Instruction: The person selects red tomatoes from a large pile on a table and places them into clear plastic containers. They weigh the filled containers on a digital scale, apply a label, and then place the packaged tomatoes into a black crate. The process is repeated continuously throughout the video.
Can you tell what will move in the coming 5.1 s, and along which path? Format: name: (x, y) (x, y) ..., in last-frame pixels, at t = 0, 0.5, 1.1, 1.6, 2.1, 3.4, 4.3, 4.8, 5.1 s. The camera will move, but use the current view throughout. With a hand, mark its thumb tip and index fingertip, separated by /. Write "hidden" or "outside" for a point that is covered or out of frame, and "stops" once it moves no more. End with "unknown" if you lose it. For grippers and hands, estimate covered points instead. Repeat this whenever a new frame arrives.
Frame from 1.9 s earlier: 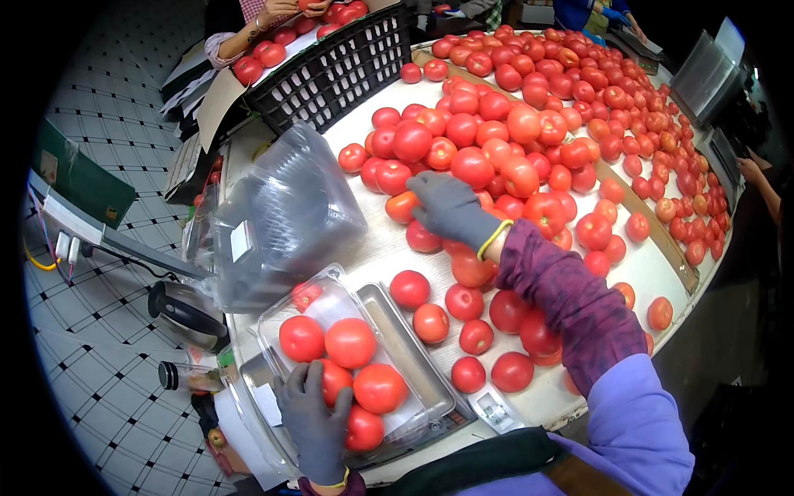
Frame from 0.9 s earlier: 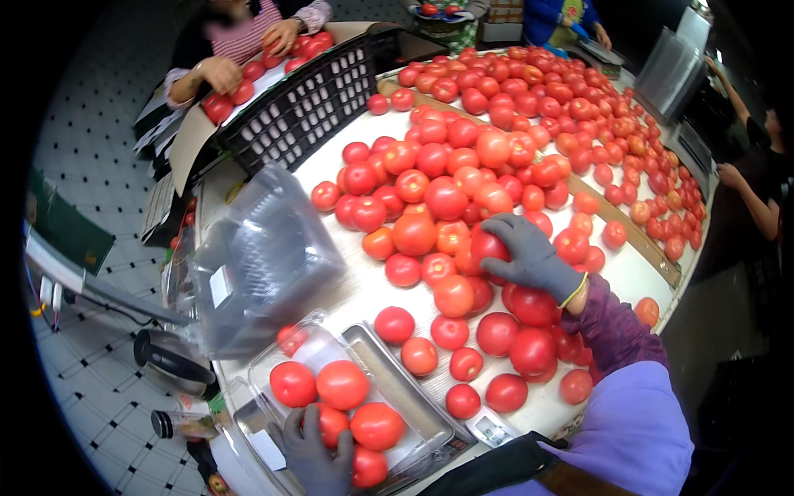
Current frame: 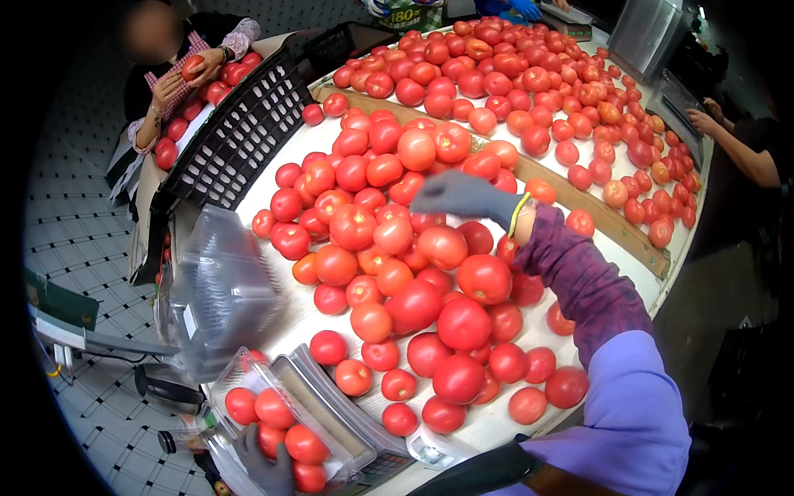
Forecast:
orange-red tomato: (540, 192) (540, 192) (540, 192) (540, 192) (538, 190) (526, 221) (447, 431) hidden hidden
red tomato: hidden hidden hidden (516, 252) (516, 252) (516, 252) (506, 268) (500, 277) (506, 275)
left hand: (279, 451)/(254, 429) (275, 453)/(250, 433) (276, 448)/(249, 429) (273, 449)/(248, 431) (272, 449)/(248, 430) (272, 448)/(250, 430) (414, 431)/(432, 409) (419, 390)/(439, 374) (443, 400)/(465, 385)
right hand: (417, 210)/(415, 197) (448, 201)/(439, 164) (412, 259)/(408, 221) (416, 375)/(395, 346) (533, 182)/(535, 177) (545, 187)/(513, 195) (486, 297)/(490, 265) (504, 301)/(513, 264) (505, 297)/(503, 262)

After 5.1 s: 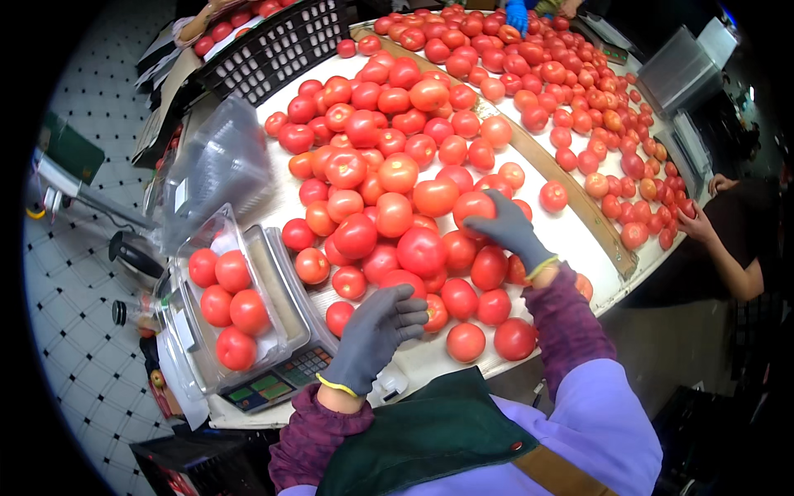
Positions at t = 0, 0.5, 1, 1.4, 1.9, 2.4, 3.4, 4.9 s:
clear plastic clamshell container: (226, 300) (226, 300) (226, 300) (226, 300) (226, 300) (226, 300) (226, 302) (240, 317)
red tomato: (474, 211) (368, 305) (330, 277) (220, 280) (256, 243) (203, 268) (250, 267) (250, 267)
red tomato: (205, 267) (205, 267) (205, 267) (205, 267) (206, 262) (124, 273) hidden hidden
red tomato: (217, 305) (217, 305) (222, 301) (201, 303) (215, 310) stops
left hand: (386, 289)/(410, 289) (321, 309)/(348, 286) (231, 314)/(209, 291) (196, 317)/(174, 308) (217, 274)/(201, 254) (122, 269)/(127, 261) (198, 362)/(188, 331) (321, 410)/(325, 408)
right hand: (467, 223)/(474, 199) (374, 358)/(350, 291) (309, 302)/(310, 257) (207, 318)/(202, 257) (225, 254)/(241, 223) (199, 278)/(188, 251) (300, 306)/(302, 328) (387, 372)/(393, 371)

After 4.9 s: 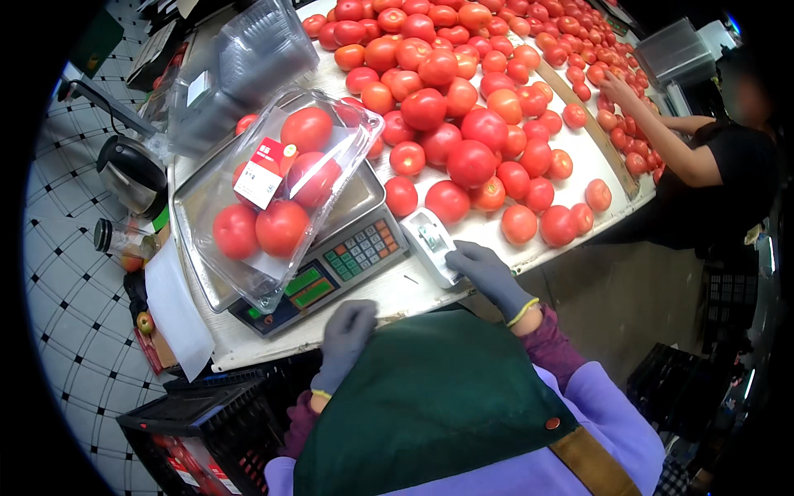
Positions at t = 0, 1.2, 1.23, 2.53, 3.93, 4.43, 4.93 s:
clear plastic clamshell container: (283, 192) (283, 192) (283, 192) (285, 154) outside hidden hidden
white foam liner sheet: hidden hidden hidden hidden hidden (166, 308) (186, 299)
left hand: (371, 311)/(375, 310) (433, 266)/(439, 260) (408, 252)/(412, 243) (260, 241)/(210, 209) outside (179, 325)/(174, 323) (198, 317)/(194, 318)
right hand: (447, 257)/(446, 262) (516, 321)/(513, 318) (497, 313)/(494, 309) (331, 111)/(322, 112) (149, 203)/(144, 201) (267, 73)/(270, 69) (263, 39)/(262, 38)

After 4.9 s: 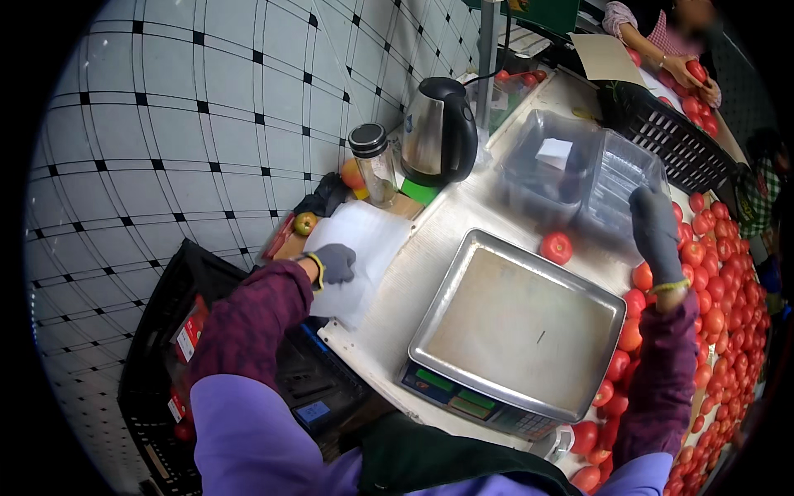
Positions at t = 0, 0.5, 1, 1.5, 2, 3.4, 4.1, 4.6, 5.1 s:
clear plastic clamshell container: (583, 180) (538, 321) (558, 319) (564, 329) stops
white foam liner sheet: (357, 254) (428, 170) (567, 299) (581, 327) (580, 318) stops
orange-red tomato: hidden hidden hidden hidden hidden hidden (603, 461) (540, 420) (556, 379)
red tomato: hidden hidden hidden hidden hidden hidden hidden (670, 345) (702, 348)
left hand: (350, 279)/(346, 273) (432, 220)/(430, 219) (557, 351)/(577, 324) (570, 384)/(610, 347) (590, 454)/(596, 434) (509, 382)/(520, 351) (594, 471)/(597, 413) (523, 422)/(538, 369) (558, 392)/(539, 331)
right hand: (637, 210)/(636, 208) (538, 405)/(542, 396) (516, 405)/(545, 389) (614, 381)/(632, 367) (653, 350)/(669, 339) (581, 362)/(586, 351) (596, 480)/(612, 433) (669, 347)/(676, 333) (706, 357)/(705, 337)

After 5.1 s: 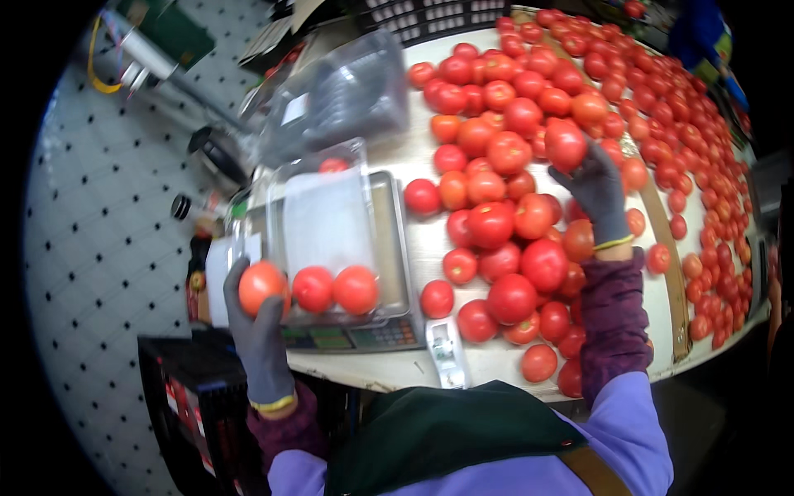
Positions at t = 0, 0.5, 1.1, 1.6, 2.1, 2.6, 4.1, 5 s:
clear plastic clamshell container: (320, 236) (320, 236) (320, 236) (320, 236) (320, 236) (320, 236) (324, 239) (322, 279)
orange-red tomato: (263, 289) (304, 250) stops
red tomato: (564, 145) (344, 242) stops
orange-red tomato: hidden hidden (588, 155) (484, 319) (274, 202) (291, 206) stops
red tomato: hidden hidden hidden hidden (364, 175) (330, 199) stops
left hand: (275, 298)/(252, 261) (308, 271)/(304, 242) (465, 302)/(473, 280) (481, 303)/(491, 275) (293, 216)/(272, 180) (203, 302)/(200, 291) (301, 324)/(287, 298) (334, 356)/(348, 356)
right hand: (579, 151)/(566, 131) (367, 267)/(362, 255) (568, 170)/(585, 155) (552, 169)/(557, 145) (361, 202)/(352, 148) (451, 230)/(442, 225) (379, 198)/(391, 216) (462, 372)/(466, 370)

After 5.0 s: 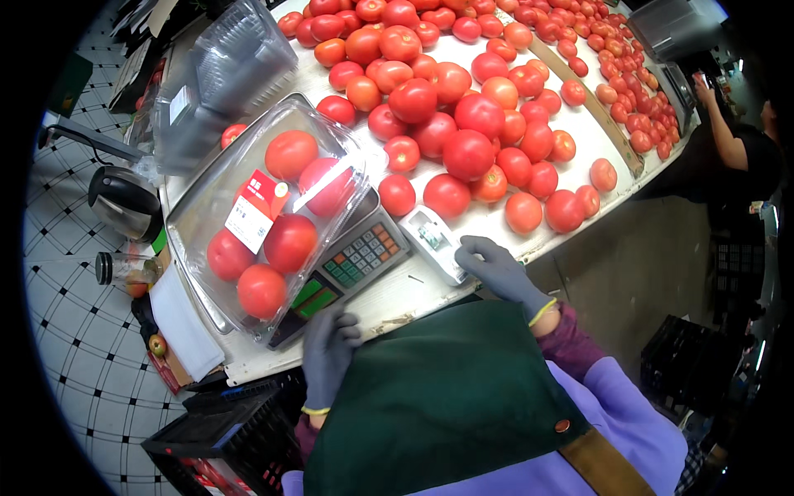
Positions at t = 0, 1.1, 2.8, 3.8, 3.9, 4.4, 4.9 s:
clear plastic clamshell container: (270, 217) (270, 217) (272, 162) outside outside hidden hidden
left hand: (326, 314)/(339, 307) (439, 283)/(451, 266) (205, 272)/(198, 248) outside outside (170, 363)/(162, 355) (201, 317)/(201, 321)
right hand: (460, 255)/(462, 257) (535, 310)/(529, 305) (365, 78)/(352, 84) outside (185, 477)/(184, 475) (249, 81)/(249, 77) (241, 56)/(236, 57)

